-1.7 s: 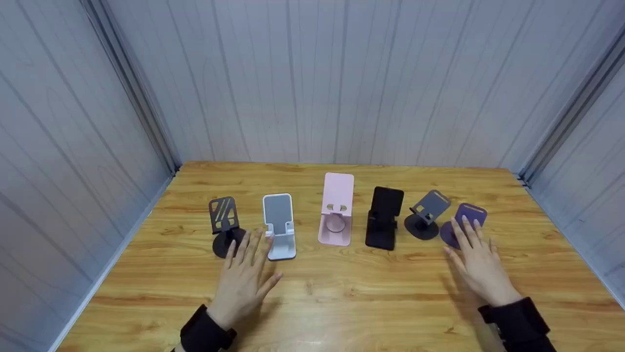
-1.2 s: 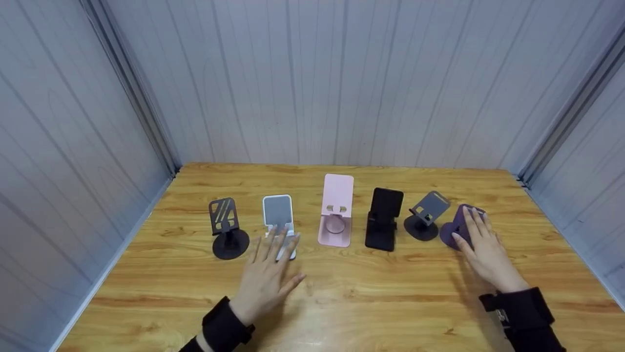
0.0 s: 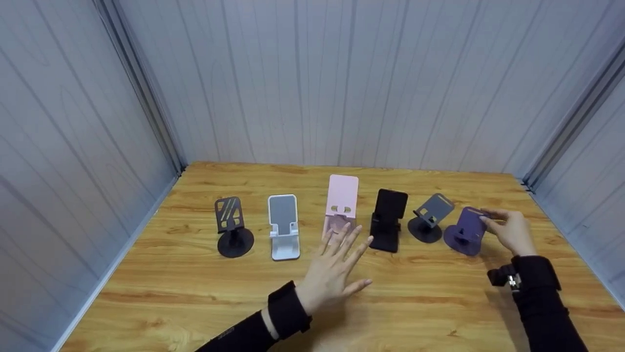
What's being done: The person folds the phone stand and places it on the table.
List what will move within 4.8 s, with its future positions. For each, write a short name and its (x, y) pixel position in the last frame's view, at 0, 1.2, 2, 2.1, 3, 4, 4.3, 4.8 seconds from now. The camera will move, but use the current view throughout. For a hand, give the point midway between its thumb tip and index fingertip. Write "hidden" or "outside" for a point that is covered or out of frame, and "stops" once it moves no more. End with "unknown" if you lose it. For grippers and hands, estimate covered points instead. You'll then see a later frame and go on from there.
purple phone stand: (468, 230) (469, 227) (426, 232) (421, 232) (381, 239) (375, 240) stops
left hand: (368, 256) (377, 232) (369, 225) (369, 226) (359, 229) (361, 238) stops
right hand: (479, 213) (478, 207) (438, 209) (431, 211) (387, 219) (380, 221) (379, 223) (381, 227)

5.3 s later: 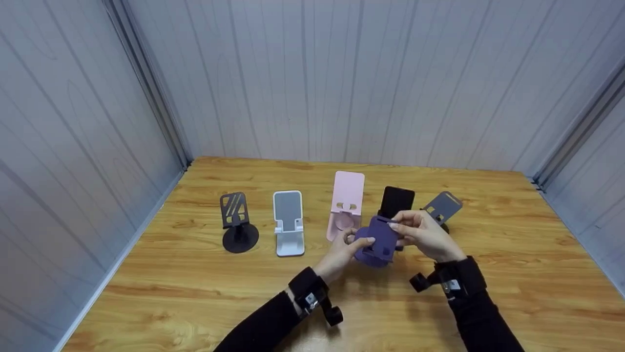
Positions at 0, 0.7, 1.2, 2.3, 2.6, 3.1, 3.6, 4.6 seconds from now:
purple phone stand: (378, 242) (372, 234) (370, 229) (368, 233) (368, 234) (368, 237) stops
left hand: (366, 236) (361, 229) (358, 225) (355, 227) (355, 228) (355, 231) stops
right hand: (386, 227) (383, 214) (380, 220) (376, 225) (375, 227) (375, 230) stops

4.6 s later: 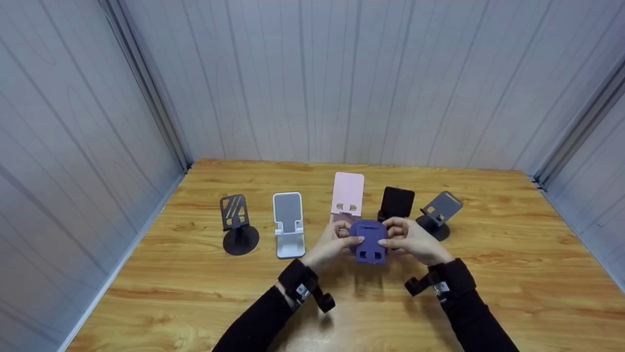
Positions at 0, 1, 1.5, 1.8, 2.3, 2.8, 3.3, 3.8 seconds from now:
purple phone stand: (369, 242) (370, 242) (370, 241) (371, 240) (376, 238) (392, 228) (428, 215) (453, 211)
left hand: (356, 235) (356, 235) (357, 233) (359, 230) (355, 220) (356, 217) (357, 217) (361, 221)
right hand: (376, 236) (377, 237) (378, 236) (380, 235) (385, 233) (402, 221) (438, 209) (467, 209)

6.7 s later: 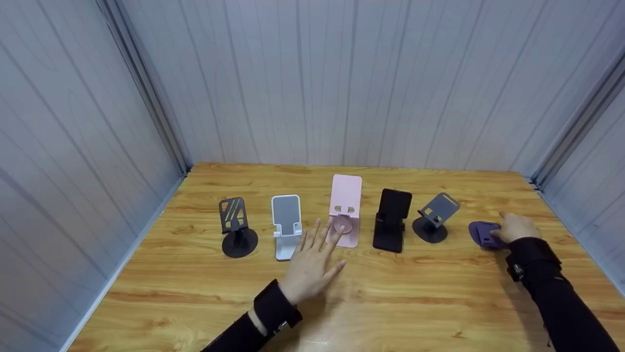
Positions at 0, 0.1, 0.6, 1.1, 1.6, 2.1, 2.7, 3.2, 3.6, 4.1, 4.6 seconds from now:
dark gray round-base phone stand with solid plate: (436, 216) (436, 216) (436, 216) (436, 216) (436, 216) (436, 216) (435, 217) (439, 221) (435, 233) (422, 238) (410, 238)
left hand: (339, 243) (340, 243) (347, 242) (358, 244) (372, 248) (381, 249) unknown
right hand: (494, 222) (493, 220) (479, 212) (464, 202) (460, 195) (450, 200) (449, 203) (452, 203) (444, 212) (434, 215) (424, 218)

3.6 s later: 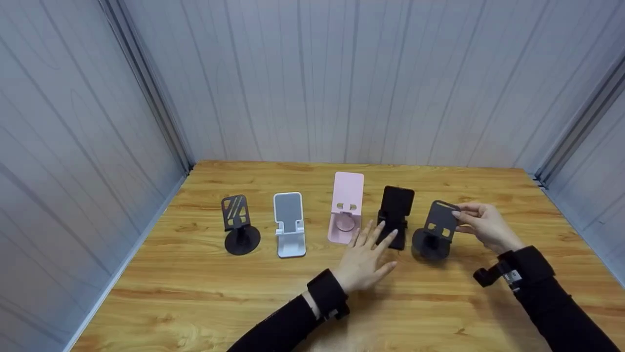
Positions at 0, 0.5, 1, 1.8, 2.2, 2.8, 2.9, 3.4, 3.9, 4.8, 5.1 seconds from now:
dark gray round-base phone stand with solid plate: (436, 230) (424, 234) (417, 235) (406, 235) (400, 236) (396, 235) stops
left hand: (392, 244) (393, 238) (387, 228) (379, 233) (378, 232) (376, 230) (376, 232) (376, 239) (372, 237) stops
right hand: (447, 209) (436, 212) (426, 215) (412, 215) (406, 219) stops

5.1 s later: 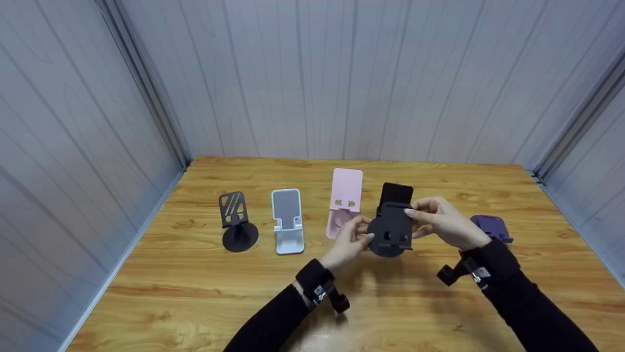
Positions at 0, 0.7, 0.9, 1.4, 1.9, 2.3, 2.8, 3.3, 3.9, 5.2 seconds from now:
left hand: (371, 231) (367, 222) (366, 219) (366, 219) (364, 217) (363, 216) (365, 217) (366, 222) (368, 221) (374, 235)
right hand: (402, 217) (399, 222) (398, 224) (394, 230) (392, 225) (392, 220) (388, 220) (385, 224) (387, 227) (386, 235)

